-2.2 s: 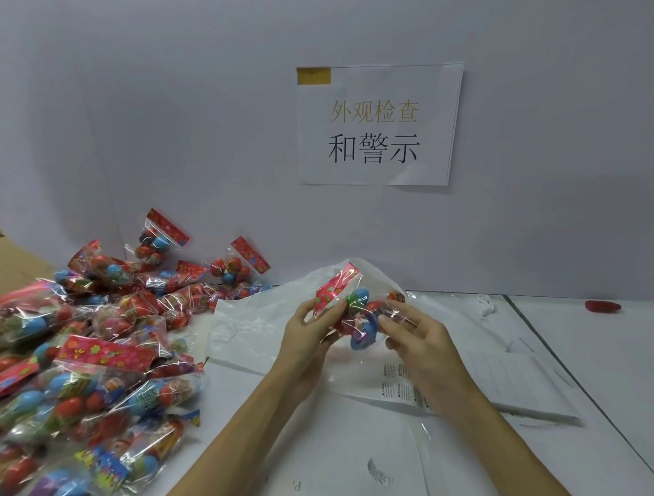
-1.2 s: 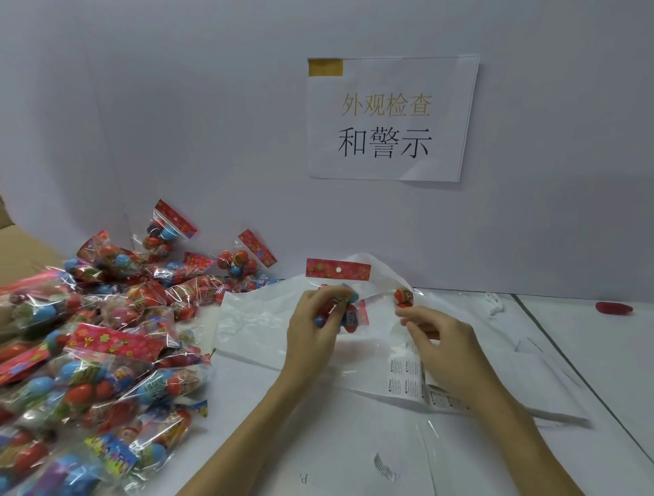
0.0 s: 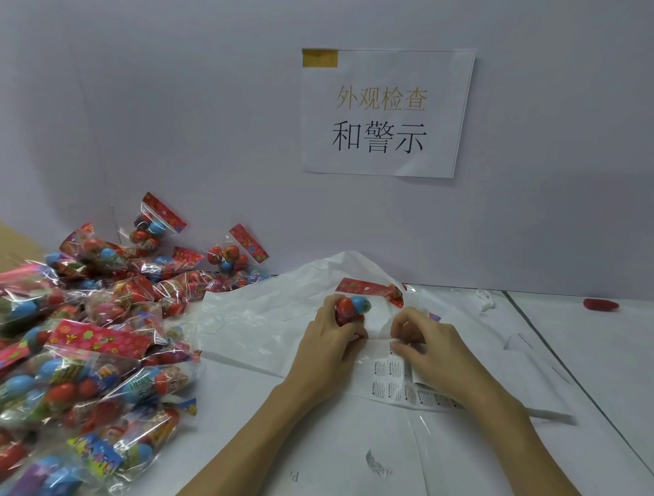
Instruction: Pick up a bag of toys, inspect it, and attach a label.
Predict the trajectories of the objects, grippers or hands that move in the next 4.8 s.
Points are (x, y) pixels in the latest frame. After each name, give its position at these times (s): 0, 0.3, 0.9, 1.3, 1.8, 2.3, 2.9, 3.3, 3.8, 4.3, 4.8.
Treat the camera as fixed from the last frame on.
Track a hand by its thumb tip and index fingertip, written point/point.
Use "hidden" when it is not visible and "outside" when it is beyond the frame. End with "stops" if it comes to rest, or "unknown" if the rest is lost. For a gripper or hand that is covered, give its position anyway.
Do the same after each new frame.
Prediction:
clear bag of toy eggs with red header: (358, 304) (358, 302) (356, 303) (356, 302) (358, 303) (357, 302) (342, 294) (348, 291) (352, 292) (355, 293) (359, 292)
small white printed label: hidden hidden hidden hidden hidden hidden (390, 308) (375, 312) (374, 315) stops
left hand: (365, 336)/(361, 335) (365, 337)/(361, 336) (365, 338)/(362, 336) (365, 337)/(363, 335) (367, 340)/(364, 337) (366, 339)/(364, 336) (345, 299)/(356, 289) (363, 304)/(363, 285) (365, 303)/(366, 283) (376, 313)/(368, 285) (379, 313)/(342, 255)
right hand: (393, 345)/(393, 337) (393, 345)/(394, 340) (395, 344)/(392, 338) (396, 343)/(394, 337) (393, 346)/(391, 344) (395, 348)/(393, 347) (394, 310)/(395, 304) (382, 313)/(387, 304) (383, 314)/(388, 304) (379, 314)/(387, 307) (382, 307)/(378, 303)

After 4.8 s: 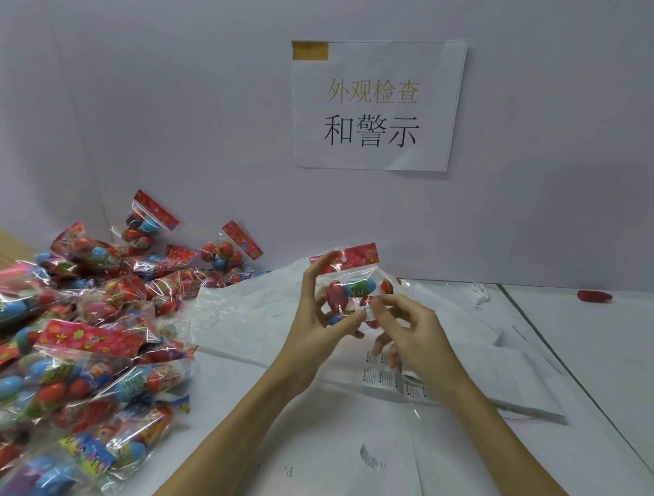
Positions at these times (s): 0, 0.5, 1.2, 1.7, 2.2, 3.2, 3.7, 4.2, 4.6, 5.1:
clear bag of toy eggs with red header: (352, 287) (349, 312) (364, 287) (384, 324) (380, 295) (359, 301) hidden hidden hidden hidden
clear bag of toy eggs with red header: (227, 248) (227, 248) (227, 248) (227, 248) (227, 248) (227, 248) (227, 248) (227, 248) (235, 250) (323, 266)
small white printed label: (369, 313) (371, 320) (369, 315) (368, 351) hidden hidden hidden hidden hidden hidden
left hand: (372, 308)/(334, 250) (337, 290)/(339, 288) (347, 292)/(354, 299) (354, 300)/(372, 313) (381, 323)/(381, 294) (359, 298)/(354, 299) (324, 285)/(347, 308) (307, 291)/(301, 281) (241, 252)/(232, 251) (323, 272)/(319, 263)
right hand: (375, 301)/(371, 297) (379, 304)/(369, 311) (384, 294)/(386, 284) (412, 285)/(391, 284) (383, 296)/(375, 287) (381, 303)/(379, 298) (527, 262)/(490, 241) (443, 279)/(407, 268) (418, 287)/(382, 286) (405, 294)/(374, 295)

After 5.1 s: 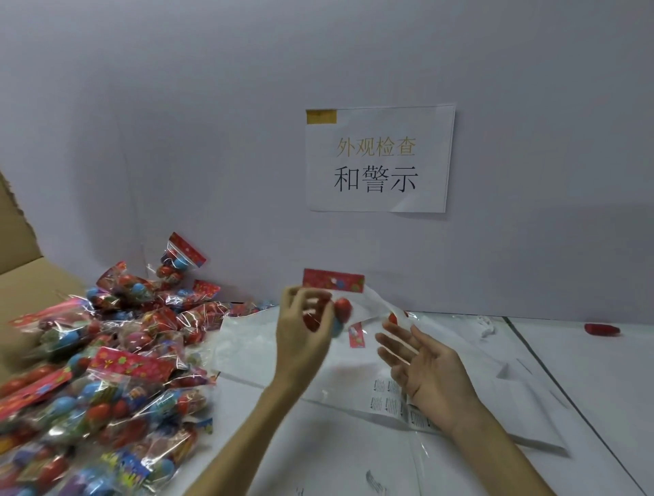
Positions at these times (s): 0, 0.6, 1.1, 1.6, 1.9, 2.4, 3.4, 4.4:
clear bag of toy eggs with red header: (330, 302) (379, 348) (378, 349) (384, 344) (377, 363) (369, 359) (371, 360) (375, 344)
left hand: (331, 306)/(328, 298) (377, 352)/(352, 318) (346, 326)/(353, 333) (347, 319)/(355, 322) (354, 332)/(359, 333) (349, 333)/(346, 325) (358, 328)/(344, 311) (385, 368)/(375, 316)
right hand: (406, 327)/(379, 327) (383, 337)/(382, 340) (402, 322)/(391, 329) (394, 336)/(381, 334) (381, 343)/(373, 338) (384, 331)/(372, 334) (373, 350)/(377, 331) (391, 327)/(387, 326)

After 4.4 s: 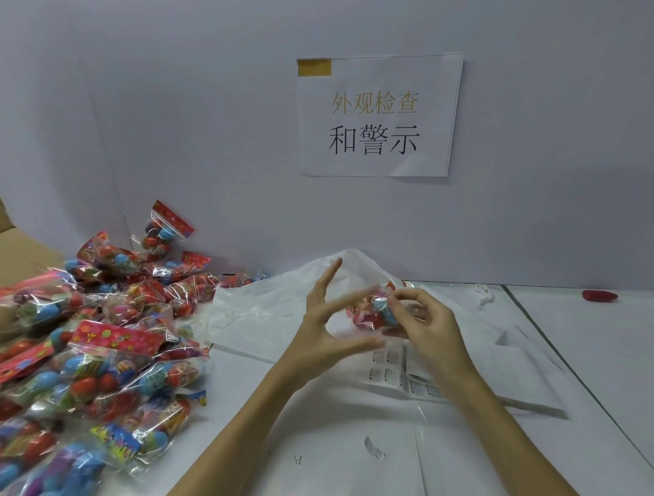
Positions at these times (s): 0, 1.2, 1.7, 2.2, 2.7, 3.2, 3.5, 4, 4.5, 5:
clear bag of toy eggs with red header: (376, 311) (345, 310) (370, 333) (371, 320) (367, 296) (343, 290) (344, 283) (356, 305) (355, 314) (358, 313)
left hand: (385, 336)/(374, 283) (322, 284)/(318, 282) (379, 323)/(381, 313) (357, 300)/(367, 310) (350, 309)/(363, 296) (334, 307)/(334, 289) (340, 312)/(359, 296) (376, 354)/(373, 328) (359, 332)/(357, 335) (363, 338)/(361, 341)
right hand: (391, 295)/(386, 293) (380, 319)/(375, 323) (376, 306)/(377, 284) (389, 294)/(396, 287) (382, 313)/(379, 301) (382, 334)/(375, 317) (376, 345)/(371, 327) (386, 328)/(382, 319) (373, 348)/(370, 337) (375, 344)/(373, 346)

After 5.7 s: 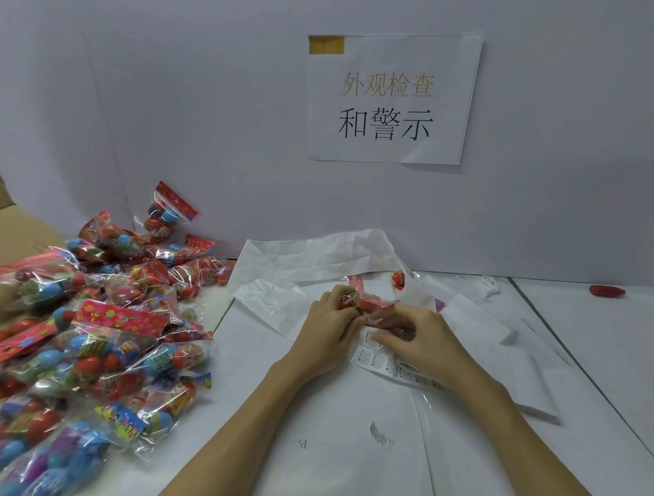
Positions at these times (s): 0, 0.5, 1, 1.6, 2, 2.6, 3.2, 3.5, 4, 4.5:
clear bag of toy eggs with red header: (362, 303) (359, 302) (358, 303) (356, 302) (353, 278) (354, 270) (363, 270) (361, 270) (353, 272) (366, 270)
small white printed label: hidden hidden hidden hidden (383, 300) (387, 284) (381, 292) (378, 292) (371, 291) (380, 296)
left hand: (362, 316)/(363, 320) (362, 319)/(357, 330) (357, 314)/(362, 322) (355, 313)/(363, 322) (347, 295)/(358, 305) (362, 302)/(358, 268) (381, 289)/(368, 266) (375, 289)/(365, 270) (368, 284)/(358, 272) (382, 291)/(341, 253)
right hand: (374, 336)/(369, 323) (373, 335)/(367, 324) (371, 341)/(365, 327) (369, 338)/(367, 327) (392, 301)/(391, 298) (395, 286)/(407, 261) (390, 293)/(399, 271) (387, 294)/(395, 273) (392, 285)/(404, 269) (386, 291)/(378, 292)

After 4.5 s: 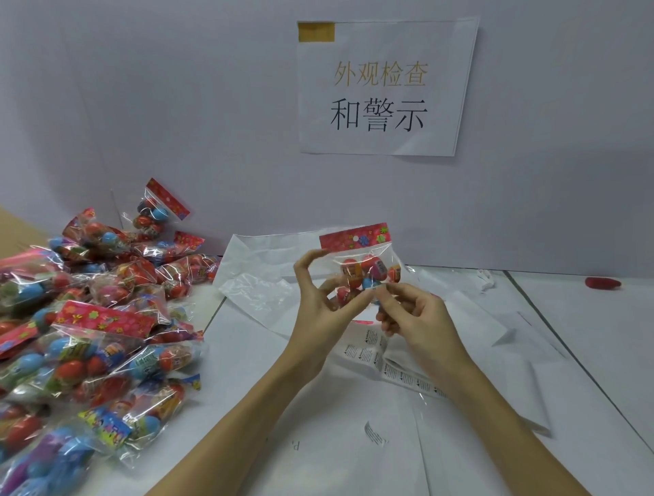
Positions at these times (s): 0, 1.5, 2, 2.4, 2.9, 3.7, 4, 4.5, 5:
clear bag of toy eggs with red header: (360, 266) (364, 282) (465, 226) hidden hidden hidden hidden hidden hidden
clear bag of toy eggs with red header: (155, 210) (155, 210) (155, 210) (155, 210) (177, 215) (288, 222) (367, 288) (364, 301) (380, 325)
left hand: (376, 287)/(334, 249) (350, 275)/(357, 274) (315, 262)/(333, 274) (315, 270)/(333, 287) (218, 233)/(209, 217) (324, 231)/(311, 226) (376, 297)/(351, 279) (348, 275)/(340, 288) (357, 276)/(359, 281)
right hand: (380, 287)/(372, 288) (386, 291)/(382, 276) (471, 256)/(445, 241) (498, 262)/(483, 246) (395, 283)/(368, 293) (392, 291)/(368, 290) (395, 278)/(375, 275) (396, 278)/(378, 278) (391, 283)/(376, 292)

